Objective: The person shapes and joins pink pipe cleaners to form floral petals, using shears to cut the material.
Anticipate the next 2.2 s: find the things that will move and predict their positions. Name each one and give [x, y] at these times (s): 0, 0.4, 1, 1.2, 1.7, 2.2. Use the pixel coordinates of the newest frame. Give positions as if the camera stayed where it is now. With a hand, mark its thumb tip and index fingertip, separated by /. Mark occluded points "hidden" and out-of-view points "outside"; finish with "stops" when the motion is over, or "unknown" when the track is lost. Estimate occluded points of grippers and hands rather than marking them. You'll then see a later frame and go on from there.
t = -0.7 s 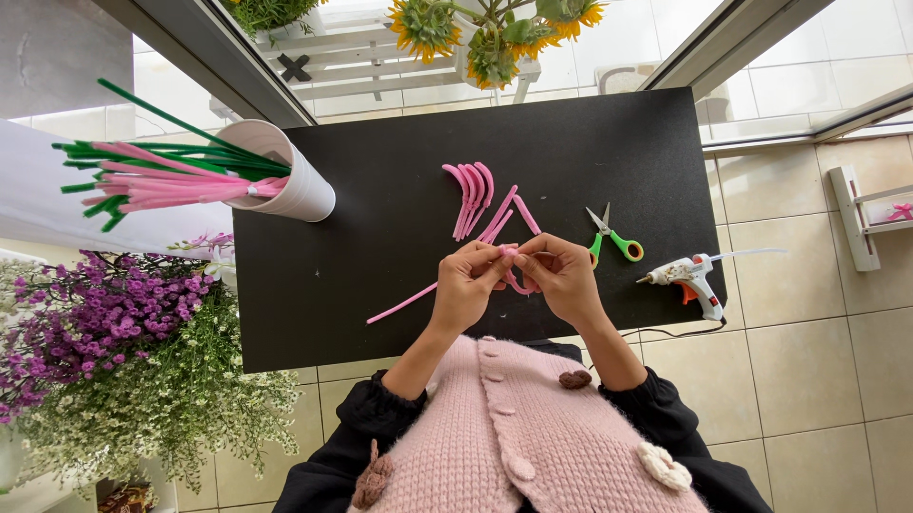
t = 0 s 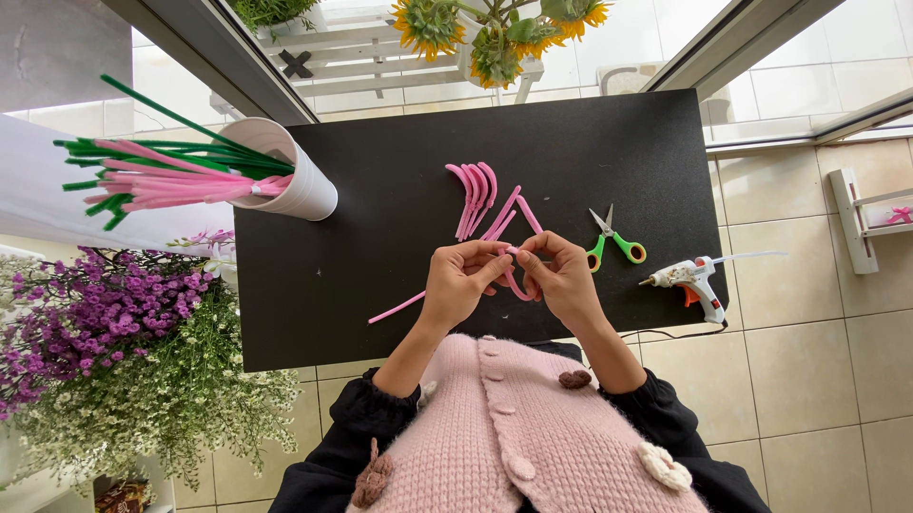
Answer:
bent pink pipe cleaner: [514, 276] [513, 277] [499, 257] [495, 255] stops
left hand: [511, 257]/[510, 247] [516, 253]/[511, 248] [486, 232]/[483, 231] [481, 226]/[480, 229] stops
right hand: [520, 252]/[518, 257] [516, 255]/[516, 258] [522, 253]/[515, 266] [517, 260]/[509, 277] [509, 272]/[518, 280] [506, 272]/[509, 271]

